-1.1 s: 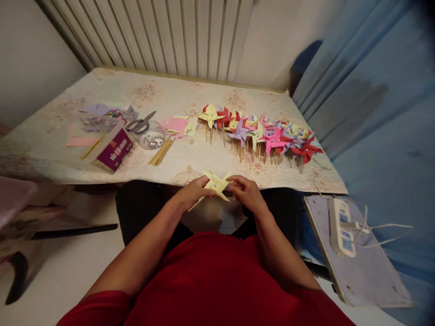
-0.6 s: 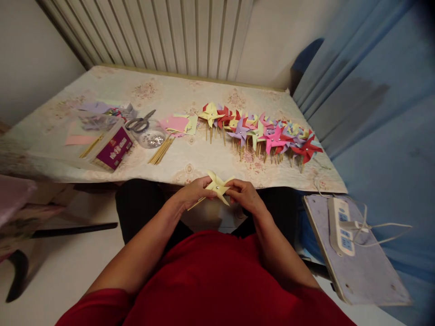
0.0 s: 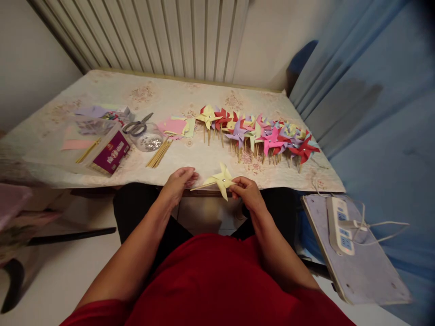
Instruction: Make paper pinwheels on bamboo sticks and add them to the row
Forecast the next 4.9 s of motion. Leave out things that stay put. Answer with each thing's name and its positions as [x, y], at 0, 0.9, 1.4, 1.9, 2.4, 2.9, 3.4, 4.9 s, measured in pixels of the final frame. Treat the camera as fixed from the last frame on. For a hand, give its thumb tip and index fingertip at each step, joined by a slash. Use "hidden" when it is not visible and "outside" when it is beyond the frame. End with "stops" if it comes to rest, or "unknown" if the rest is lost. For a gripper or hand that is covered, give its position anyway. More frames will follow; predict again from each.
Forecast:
left hand: [194, 169]/[194, 171] [206, 175]/[214, 179] [211, 177]/[216, 176] [214, 178]/[217, 178] [214, 177]/[220, 175] [214, 178]/[218, 178] [213, 178]/[217, 179] [209, 177]/[214, 175]
right hand: [229, 186]/[230, 185] [225, 184]/[225, 183] [223, 186]/[224, 185] [221, 188]/[223, 186] [221, 188]/[222, 188] [220, 191]/[221, 188] [220, 192]/[221, 188] [222, 190]/[223, 191]

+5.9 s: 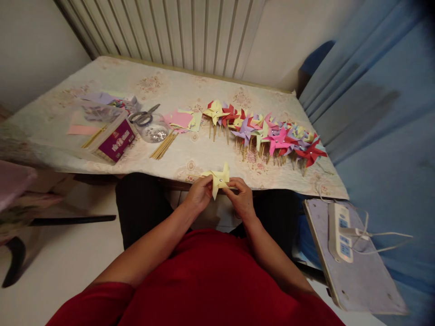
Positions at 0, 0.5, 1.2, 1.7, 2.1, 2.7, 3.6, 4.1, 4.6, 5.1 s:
pale yellow paper pinwheel on a bamboo stick: [220, 179] [221, 175] [215, 173] [211, 175] stops
left hand: [215, 174]/[217, 175] [224, 189]/[222, 183] [219, 180]/[217, 176] [214, 184]/[213, 180] [211, 181]/[210, 183] [210, 180]/[210, 184] [202, 181]/[200, 174] [205, 180]/[205, 174] stops
right hand: [224, 187]/[225, 188] [226, 184]/[225, 184] [219, 182]/[218, 179] [216, 187]/[215, 180] [211, 191]/[210, 181] [211, 189]/[210, 179] stops

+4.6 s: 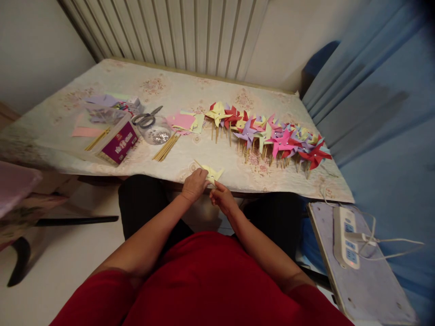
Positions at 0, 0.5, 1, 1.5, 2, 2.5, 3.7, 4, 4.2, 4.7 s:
right hand: [211, 190]/[210, 180] [211, 190]/[212, 181] [212, 190]/[211, 180] [212, 192]/[212, 181] [215, 193]/[214, 183] [230, 178]/[226, 172] [221, 181]/[219, 178] [217, 180]/[216, 177] [215, 180]/[215, 178] [212, 181]/[210, 180]

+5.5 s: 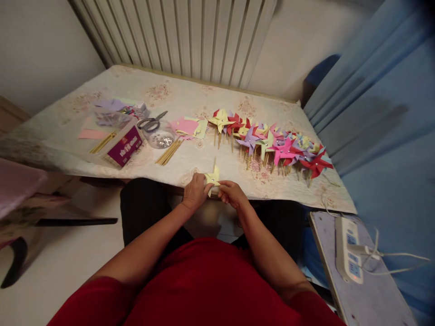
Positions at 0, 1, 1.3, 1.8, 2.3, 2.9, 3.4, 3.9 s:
pale yellow paper pinwheel on a bamboo stick: [213, 179] [212, 179] [212, 180] [215, 175] [212, 138] [203, 131] stops
left hand: [211, 183]/[205, 179] [214, 163]/[215, 165] [213, 162]/[214, 164] [206, 164]/[206, 167] [205, 156]/[203, 156] [205, 153]/[201, 153] [202, 152]/[199, 151] [202, 152]/[199, 151]
right hand: [219, 187]/[216, 184] [237, 178]/[233, 177] stops

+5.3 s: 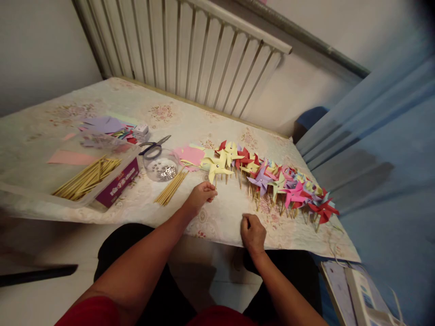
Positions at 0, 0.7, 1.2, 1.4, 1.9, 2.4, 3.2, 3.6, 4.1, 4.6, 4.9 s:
left hand: [218, 193]/[213, 190] [218, 193]/[214, 192] [219, 193]/[215, 194] [220, 194]/[215, 193] [211, 184]/[208, 187] [211, 186]/[207, 188] [215, 185]/[211, 190] stops
right hand: [247, 218]/[242, 216] [217, 197]/[216, 198] [216, 197]/[216, 196] [215, 197]/[215, 197] [215, 197]/[215, 197] [214, 198]/[214, 198] stops

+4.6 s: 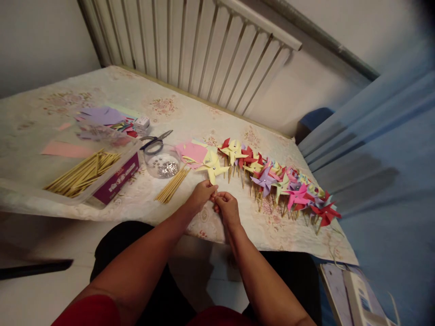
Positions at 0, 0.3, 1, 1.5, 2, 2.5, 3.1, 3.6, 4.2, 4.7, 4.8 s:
pale yellow paper pinwheel on a bamboo stick: [213, 168] [213, 168] [217, 168] [218, 168] [218, 169] [218, 169] [218, 168] [218, 167] [222, 168] stops

